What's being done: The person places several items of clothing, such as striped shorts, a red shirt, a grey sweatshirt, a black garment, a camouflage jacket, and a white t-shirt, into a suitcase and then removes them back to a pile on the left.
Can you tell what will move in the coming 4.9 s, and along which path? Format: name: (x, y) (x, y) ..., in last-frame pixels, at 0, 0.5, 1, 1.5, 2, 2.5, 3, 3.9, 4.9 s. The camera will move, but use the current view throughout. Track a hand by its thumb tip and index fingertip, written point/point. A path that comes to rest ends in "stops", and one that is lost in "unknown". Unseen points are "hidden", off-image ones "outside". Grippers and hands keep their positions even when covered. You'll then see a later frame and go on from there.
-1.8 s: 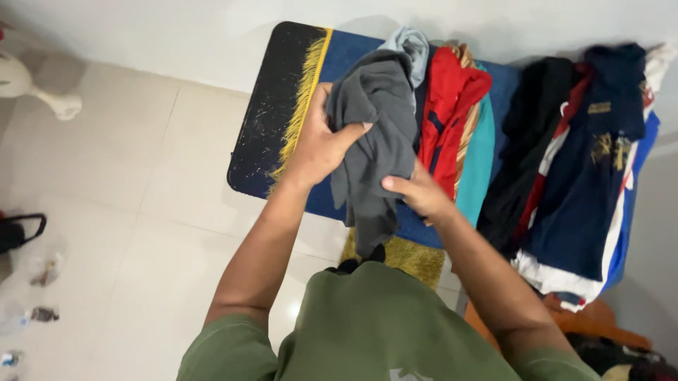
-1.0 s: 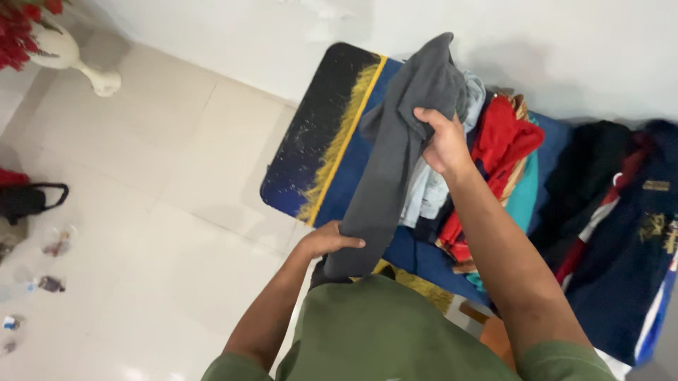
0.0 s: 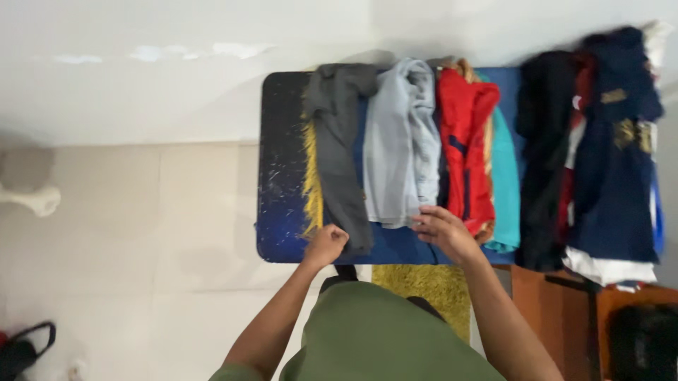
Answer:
left hand: (347, 236)/(343, 236) (458, 230)/(455, 229) (554, 289)/(550, 286) (628, 318)/(623, 315) (669, 315)/(665, 314) outside outside outside outside
right hand: (426, 218)/(419, 209) (519, 269)/(516, 257) (609, 369)/(607, 358) outside outside outside outside outside outside

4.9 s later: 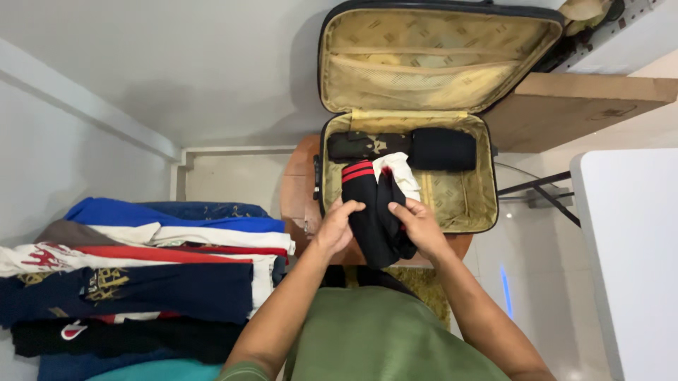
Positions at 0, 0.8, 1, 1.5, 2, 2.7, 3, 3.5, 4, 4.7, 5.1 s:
black shorts with red stripes: (378, 215) (389, 228) (387, 226) (374, 237) (364, 242) (368, 241) (369, 251) (377, 227) (390, 174) (401, 193) (403, 236)
left hand: (363, 204)/(368, 189) (361, 231)/(357, 213) (348, 223)/(347, 209) (364, 222)/(373, 212) (366, 220)/(372, 215) (367, 227)/(364, 202) (367, 232)/(378, 218) (330, 186)/(321, 183) (281, 113)/(280, 116) (278, 133)/(293, 128) (290, 222)/(295, 193)
right hand: (391, 208)/(384, 206) (441, 214)/(424, 199) (447, 218)/(431, 197) (371, 237)/(373, 222) (369, 240)/(369, 235) (378, 235)/(376, 226) (379, 234)/(378, 216) (435, 202)/(438, 203) (517, 156)/(525, 147) (523, 186)/(526, 168) (502, 186)/(484, 184)

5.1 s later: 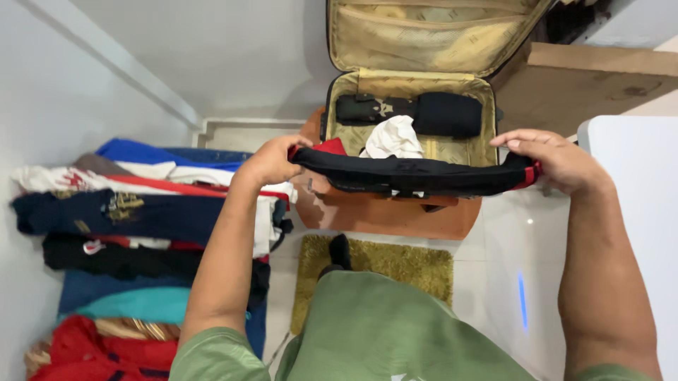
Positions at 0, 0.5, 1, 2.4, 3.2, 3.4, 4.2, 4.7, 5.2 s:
black shorts with red stripes: (408, 175) (368, 224) (327, 249) outside outside outside outside outside outside
left hand: (305, 170)/(312, 145) (270, 230)/(276, 222) (229, 310)/(217, 297) outside outside outside outside outside (241, 355)/(237, 348)
right hand: (515, 145)/(497, 145) (486, 224)/(480, 212) (424, 160)/(425, 167) outside/(199, 373) outside outside outside/(222, 365) (278, 318)/(275, 306) (333, 279)/(329, 267)

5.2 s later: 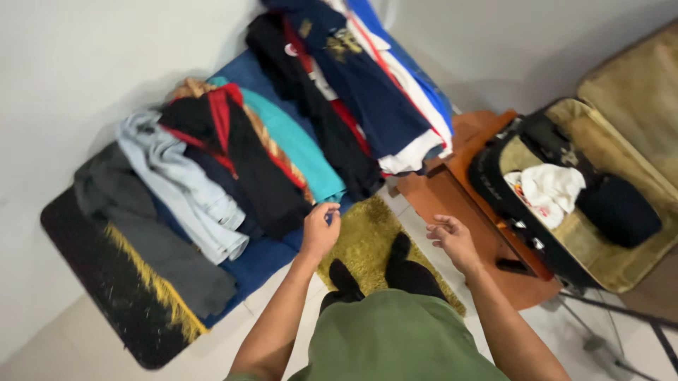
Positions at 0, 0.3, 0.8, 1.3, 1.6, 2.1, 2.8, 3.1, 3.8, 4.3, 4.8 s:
camouflage garment: (556, 146) (556, 146) (556, 146) (556, 146) (556, 146) (550, 146) (548, 152) (562, 150) (565, 204) (566, 214) (578, 206)
left hand: (337, 213)/(336, 206) (384, 201)/(384, 196) (478, 188)/(478, 184) (491, 189)/(491, 184) (499, 171)/(500, 164) (517, 148)/(499, 127) (527, 149)/(503, 144) (538, 161)/(527, 164) (489, 178)/(489, 193) (527, 206)/(521, 201) (538, 190)/(538, 194)
right hand: (436, 228)/(435, 218) (475, 228)/(473, 221) (543, 237)/(541, 231) (542, 238)/(540, 235) (547, 226)/(547, 221) (553, 204)/(557, 200) (543, 211)/(538, 209) (544, 189)/(526, 195) (584, 208)/(561, 196) (572, 222)/(554, 206) (582, 210)/(570, 198)

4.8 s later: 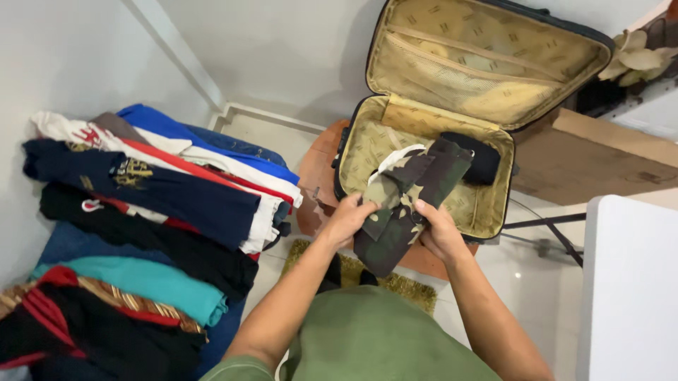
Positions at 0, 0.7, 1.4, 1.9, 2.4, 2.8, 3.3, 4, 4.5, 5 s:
camouflage garment: (408, 206) (416, 153) (396, 144) (410, 136) (416, 134) (412, 138) (406, 144) (407, 142) stops
left hand: (379, 203)/(385, 202) (421, 163)/(423, 157) (394, 136)/(384, 107) (424, 147)/(423, 142) (436, 143)/(433, 140) (438, 138)/(435, 133) (434, 144)/(428, 142) (433, 141)/(432, 143) (432, 140)/(429, 142) (428, 144)/(425, 142)
right hand: (418, 202)/(410, 191) (418, 192)/(427, 178) (419, 170)/(416, 169) (446, 159)/(447, 159) (449, 154)/(450, 155) (446, 147)/(447, 152) (440, 151)/(442, 153) (447, 151)/(445, 148) (440, 146)/(433, 152) (443, 147)/(436, 145)

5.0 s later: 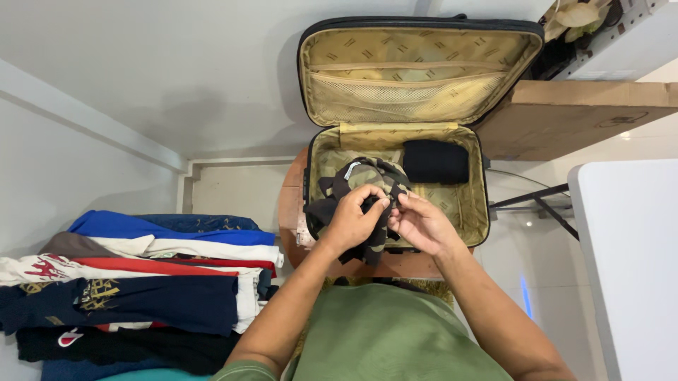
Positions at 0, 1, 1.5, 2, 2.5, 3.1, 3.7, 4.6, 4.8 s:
camouflage garment: (360, 199) (367, 201) (371, 208) (365, 201) (375, 200) (385, 198) (378, 202) stops
left hand: (386, 201)/(383, 199) (391, 197)/(394, 194) (390, 194)/(392, 192) (383, 186)/(387, 185) (356, 156)/(356, 156) (406, 204)/(398, 188) (400, 199)/(395, 194) (398, 200)/(397, 200) (401, 200)/(398, 199)
right hand: (402, 196)/(395, 195) (403, 198)/(405, 203) (403, 199)/(409, 201) (386, 211)/(388, 199) (427, 186)/(424, 189) (416, 186)/(415, 192) (409, 193)/(407, 198) stops

